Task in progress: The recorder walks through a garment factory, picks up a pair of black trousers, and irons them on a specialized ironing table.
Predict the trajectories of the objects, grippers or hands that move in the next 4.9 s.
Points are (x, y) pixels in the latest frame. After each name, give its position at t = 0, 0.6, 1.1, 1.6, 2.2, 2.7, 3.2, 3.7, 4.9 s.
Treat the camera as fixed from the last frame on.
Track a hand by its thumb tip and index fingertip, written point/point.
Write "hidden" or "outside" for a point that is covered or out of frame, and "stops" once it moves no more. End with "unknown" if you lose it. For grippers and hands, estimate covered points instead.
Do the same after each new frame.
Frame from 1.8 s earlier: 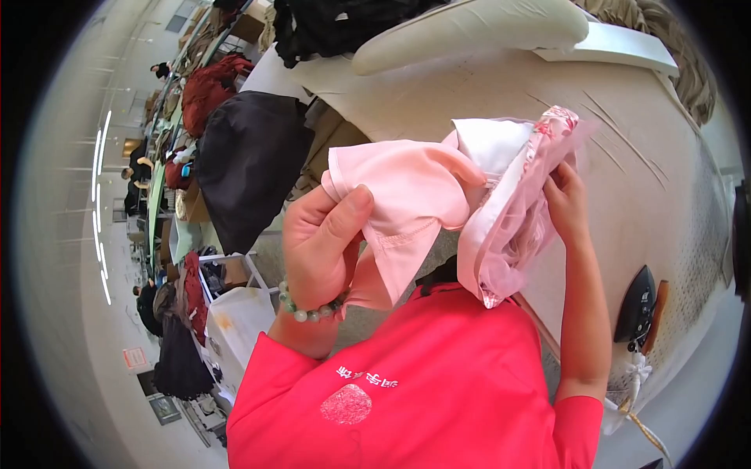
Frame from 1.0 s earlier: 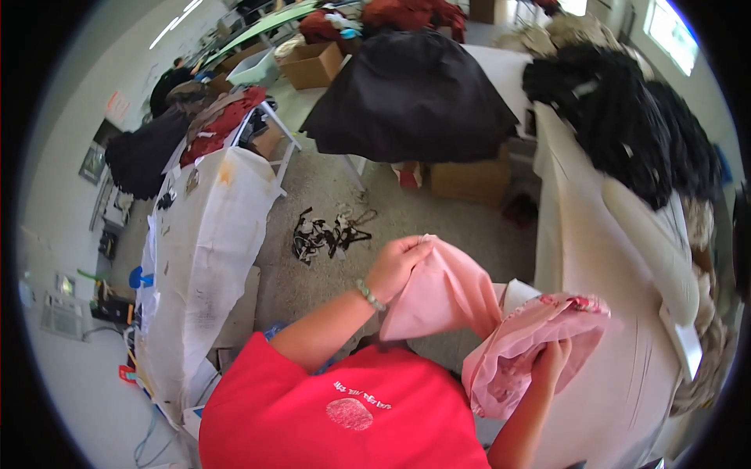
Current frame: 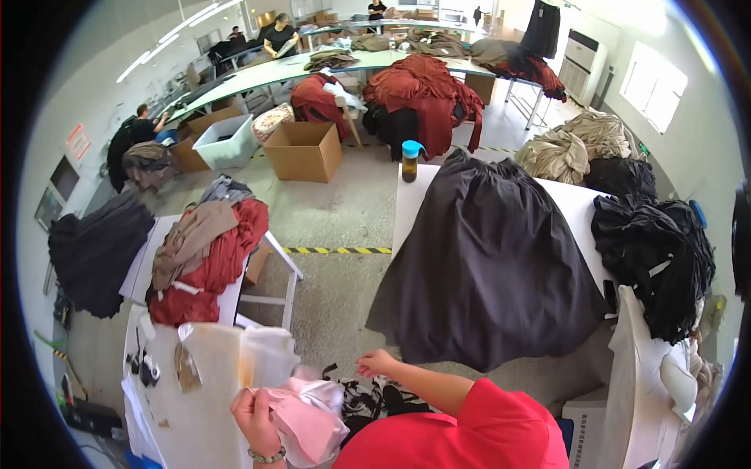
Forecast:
pink dress with white lining: (305, 420) (278, 201) (356, 104) (439, 76) (515, 78) (548, 81) (579, 83) (611, 94) (692, 194)
left hand: (266, 394)/(269, 410) (258, 171)/(260, 178) (340, 88)/(339, 93) (447, 61)/(444, 65) (509, 64)/(509, 65) (552, 74)/(552, 75) (578, 78)/(578, 79) (612, 94)/(612, 95) (698, 196)/(697, 196)
right hand: (359, 361)/(357, 364) (353, 249)/(350, 254) (369, 143)/(366, 146) (442, 129)/(440, 130) (524, 105)/(522, 107) (555, 124)/(554, 125) (582, 116)/(581, 117) (598, 135)/(596, 136) (637, 212)/(636, 211)

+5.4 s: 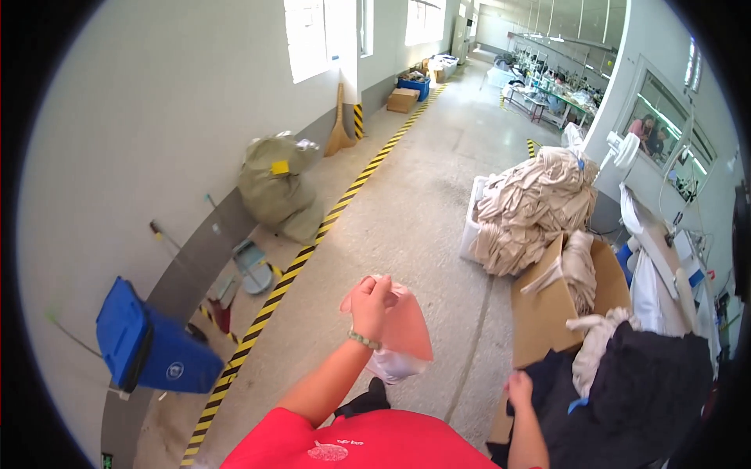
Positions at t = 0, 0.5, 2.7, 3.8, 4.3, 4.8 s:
pink dress with white lining: (401, 332) (421, 161) (515, 80) (552, 82) (566, 78) (564, 92)
left hand: (385, 277)/(386, 289) (402, 131)/(402, 136) (511, 73)/(511, 74) (549, 77)/(549, 79) (568, 71)/(568, 72) (554, 89)/(554, 89)
right hand: (511, 376)/(508, 379) (474, 349)/(476, 354) (544, 128)/(543, 130) (571, 115)/(571, 116) (608, 129)/(609, 132) (580, 119)/(579, 120)

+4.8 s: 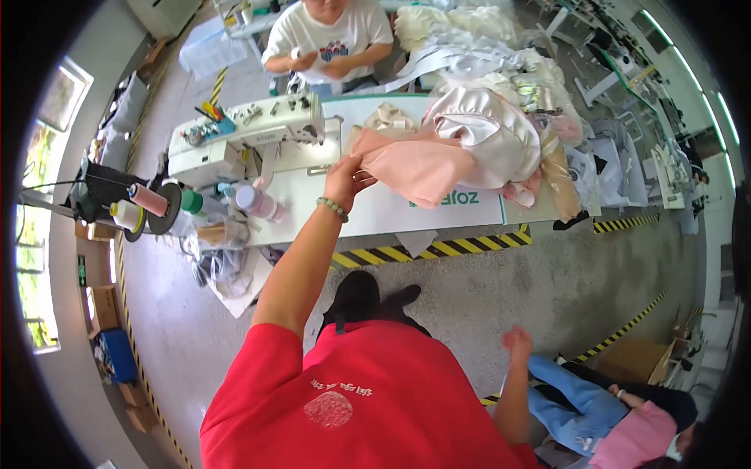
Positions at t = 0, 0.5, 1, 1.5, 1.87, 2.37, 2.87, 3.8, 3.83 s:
pink dress with white lining: (452, 152) (436, 168) (433, 149) (438, 148) (440, 149) (439, 145) (434, 168) (447, 172) (445, 175)
left hand: (358, 156)/(364, 158) (368, 196)/(369, 195) (369, 156)/(373, 155) (364, 149)/(369, 148) (363, 150)/(367, 148) (362, 147)/(366, 144) (345, 200)/(348, 200) (417, 175)/(409, 171) (415, 175)/(407, 171)
right hand: (515, 328)/(509, 332) (488, 351)/(488, 351) (474, 297)/(473, 296) (482, 318)/(479, 318) (460, 339)/(459, 338) (466, 356)/(463, 359) (478, 275)/(475, 278) (425, 244)/(425, 234) (427, 246)/(426, 236)

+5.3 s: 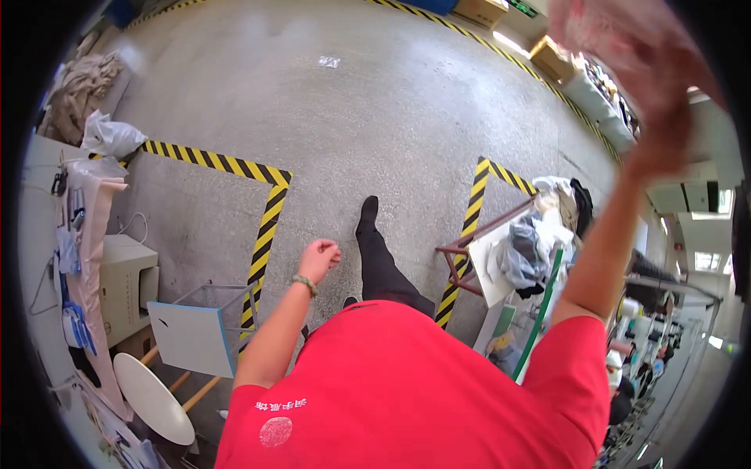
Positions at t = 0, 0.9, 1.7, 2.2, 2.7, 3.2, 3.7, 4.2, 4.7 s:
pink dress with white lining: (622, 41) outside outside outside hidden hidden hidden hidden hidden
left hand: (330, 249)/(330, 248) (207, 130)/(211, 133) outside outside/(131, 2) unknown
right hand: (589, 97)/(595, 104) outside outside outside unknown

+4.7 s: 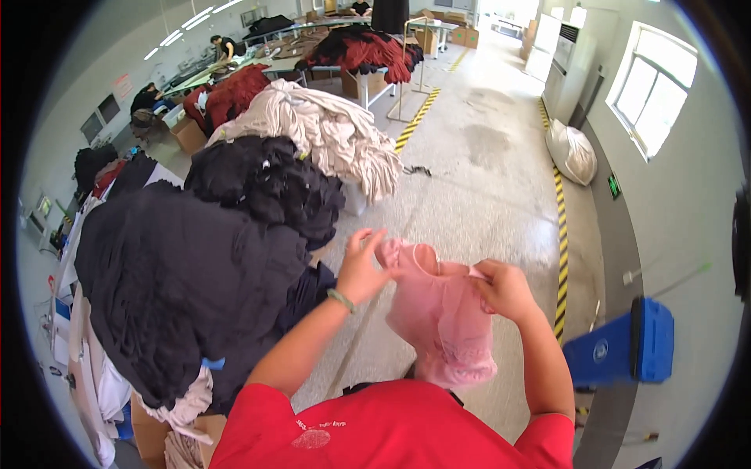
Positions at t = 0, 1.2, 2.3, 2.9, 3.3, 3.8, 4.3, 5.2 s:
pink dress with white lining: (444, 314) (439, 118) (441, 73) (444, 63) (438, 49) (441, 42) (444, 15) (428, 27)
left hand: (398, 271)/(384, 234) (440, 76)/(435, 77) (442, 53)/(439, 55) (445, 45)/(443, 46) (437, 34)/(436, 36) (444, 27)/(443, 28) (436, 2)/(435, 3) (425, 46)/(423, 47)
right hand: (475, 280)/(479, 277) (449, 75)/(451, 79) (493, 121)/(493, 123) (487, 97)/(489, 98) (488, 75)/(487, 76) (481, 66)/(481, 66) (472, 53)/(472, 55) (454, 55)/(454, 57)

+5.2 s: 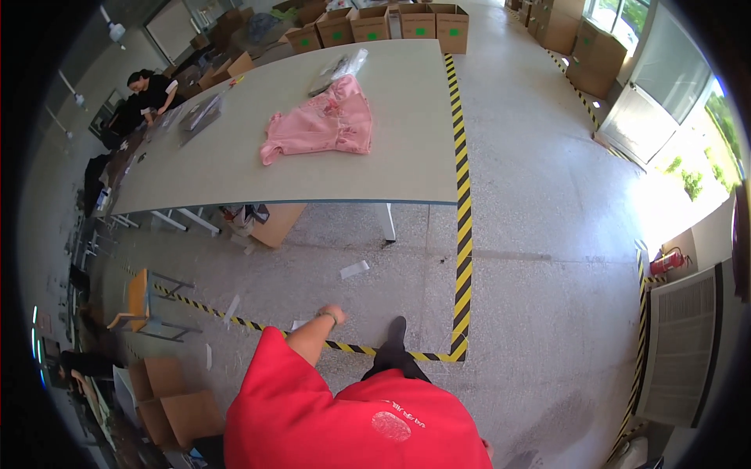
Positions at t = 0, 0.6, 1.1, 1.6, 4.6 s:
left hand: (346, 315)/(341, 317) (480, 404)/(479, 396) outside outside outside
right hand: (478, 437)/(478, 436) outside outside outside outside

